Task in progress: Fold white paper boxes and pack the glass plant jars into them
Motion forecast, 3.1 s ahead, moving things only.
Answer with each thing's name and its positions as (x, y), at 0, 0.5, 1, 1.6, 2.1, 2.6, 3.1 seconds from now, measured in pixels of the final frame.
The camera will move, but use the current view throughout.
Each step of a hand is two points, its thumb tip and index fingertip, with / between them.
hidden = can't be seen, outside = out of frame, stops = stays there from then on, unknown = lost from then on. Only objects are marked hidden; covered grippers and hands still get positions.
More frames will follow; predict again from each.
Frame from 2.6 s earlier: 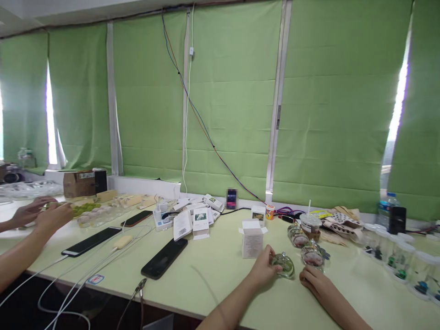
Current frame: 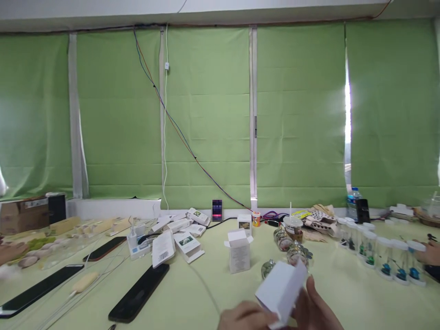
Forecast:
white paper box with plant picture: (282, 290) (286, 300) (280, 312) (280, 314) (283, 304) (276, 301) (266, 287)
right hand: (310, 272)/(276, 269) (292, 279)/(273, 266) (278, 282)/(268, 276) (286, 277)/(259, 297) (300, 307)/(277, 288) (286, 313)/(269, 282) (275, 300)/(272, 292)

